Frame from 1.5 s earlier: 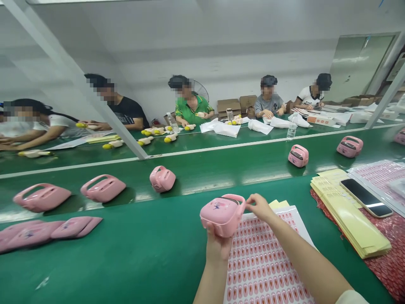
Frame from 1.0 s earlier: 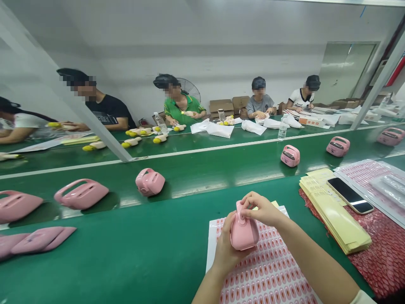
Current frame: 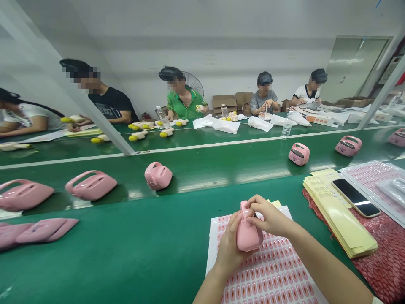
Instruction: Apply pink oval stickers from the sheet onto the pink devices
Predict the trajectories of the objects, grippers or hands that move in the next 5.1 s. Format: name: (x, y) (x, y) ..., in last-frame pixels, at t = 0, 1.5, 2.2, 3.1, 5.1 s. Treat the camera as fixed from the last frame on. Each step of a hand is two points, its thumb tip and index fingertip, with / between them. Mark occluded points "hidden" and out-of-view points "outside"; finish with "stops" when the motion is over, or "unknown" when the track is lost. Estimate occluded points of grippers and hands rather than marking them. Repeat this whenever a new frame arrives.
pink toy device with handle: (249, 229) (236, 237) (244, 160) (277, 157) (277, 157)
left hand: (254, 245)/(241, 216) (255, 256)/(226, 209) (255, 238)/(262, 231) (254, 242)/(257, 236) (253, 245)/(257, 239)
right hand: (248, 220)/(250, 223) (253, 211)/(258, 213) (247, 158)/(249, 157) (338, 194)/(339, 193) (333, 196)/(332, 198)

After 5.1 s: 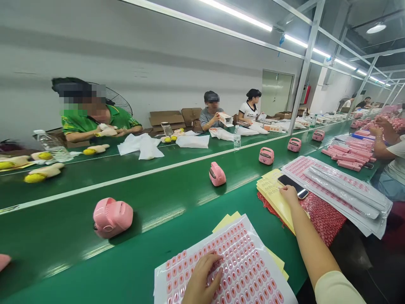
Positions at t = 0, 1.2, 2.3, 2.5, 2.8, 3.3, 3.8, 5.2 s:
pink toy device with handle: (113, 217) (134, 206) (210, 242) (205, 248) (183, 255) (176, 262) (176, 263) (167, 264)
left hand: (219, 271)/(224, 261) (136, 203)/(139, 202) (182, 248)/(195, 232) (182, 250)/(197, 239) (154, 263)/(176, 239) (161, 264)/(160, 252) (162, 266)/(159, 254) (124, 281)/(154, 249)
right hand: (282, 189)/(281, 192) (275, 186)/(275, 184) (231, 222)/(225, 195) (220, 222)/(217, 195) (218, 212)/(220, 207) (189, 253)/(193, 254) (191, 253)/(194, 255) (278, 190)/(279, 192)

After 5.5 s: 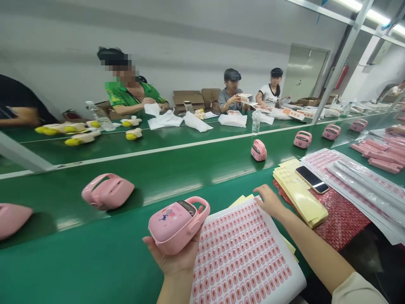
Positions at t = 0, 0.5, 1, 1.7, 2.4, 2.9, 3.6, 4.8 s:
pink toy device with handle: (177, 225) (165, 226) (180, 222) (182, 222) (165, 225) (207, 217) (217, 222) (216, 223)
left hand: (141, 243)/(169, 210) (131, 248)/(157, 215) (156, 234)/(177, 210) (162, 233)/(180, 209) (138, 243)/(159, 215) (219, 231)/(185, 207) (226, 237)/(203, 209) (224, 235)/(201, 210)
right hand: (257, 199)/(253, 193) (207, 219)/(205, 220) (186, 213)/(188, 217) (185, 220)/(186, 207) (202, 218)/(201, 217) (223, 186)/(222, 187) (214, 212)/(215, 214) (212, 213)/(213, 216)

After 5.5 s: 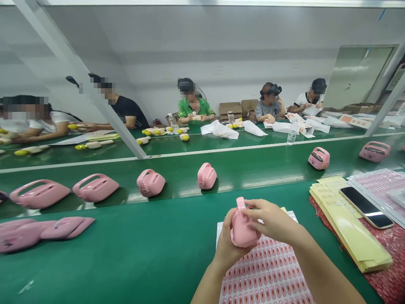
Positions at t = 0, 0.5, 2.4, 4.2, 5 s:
pink toy device with handle: (244, 225) (241, 227) (262, 165) stops
pink toy device with handle: (206, 176) (206, 176) (233, 206) (227, 221) (238, 220)
left hand: (254, 243)/(234, 210) (234, 245)/(221, 208) (228, 214)/(232, 205) (198, 231)/(216, 210) (211, 218)/(223, 208)
right hand: (249, 222)/(237, 217) (250, 198)/(245, 191) (253, 189)/(256, 197) (241, 211)/(241, 217) (335, 200)/(336, 204)

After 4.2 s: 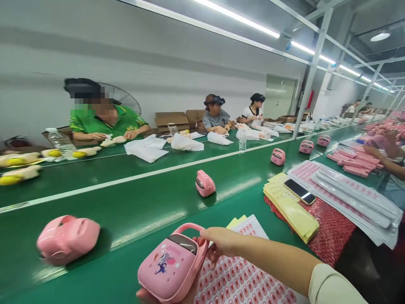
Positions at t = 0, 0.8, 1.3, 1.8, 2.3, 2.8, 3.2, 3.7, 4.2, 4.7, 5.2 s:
pink toy device with handle: (172, 264) (186, 257) (194, 253) (191, 252) (191, 252) (189, 255) (192, 256) (143, 270) (136, 276) (150, 269) (150, 270)
left hand: (127, 302)/(161, 252) (152, 269)/(172, 246) (176, 257)/(180, 246) (176, 257)/(176, 250) (177, 257)/(175, 250) (173, 258)/(181, 244) (176, 262)/(180, 244) outside/(135, 253) outside/(129, 264) (111, 296)/(148, 253) (114, 294)/(149, 252)
right hand: (197, 239)/(198, 246) (282, 192)/(284, 195) (226, 224)/(229, 228) (200, 245)/(204, 247) (201, 244)/(203, 249) (265, 188)/(266, 191) (281, 193)/(282, 198) (223, 239)/(217, 235) (187, 247)/(186, 250) (162, 256)/(163, 262) (162, 257)/(164, 264)

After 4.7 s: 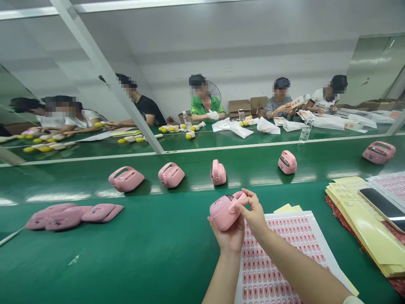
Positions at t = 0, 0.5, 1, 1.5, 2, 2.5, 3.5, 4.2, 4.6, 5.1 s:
pink toy device with handle: (227, 211) (227, 212) (224, 212) (231, 209) (238, 209) (267, 222) (266, 223) (270, 228) (270, 176) (271, 168)
left hand: (210, 215)/(226, 201) (211, 214)/(226, 200) (211, 214)/(222, 201) (215, 211)/(222, 198) (235, 216)/(230, 198) (273, 242)/(259, 206) (272, 242)/(259, 208) (276, 249)/(258, 209) (245, 212)/(240, 205) (241, 212)/(238, 212)
right hand: (235, 206)/(236, 211) (236, 207)/(237, 212) (245, 202)/(244, 194) (243, 217)/(241, 214) unknown

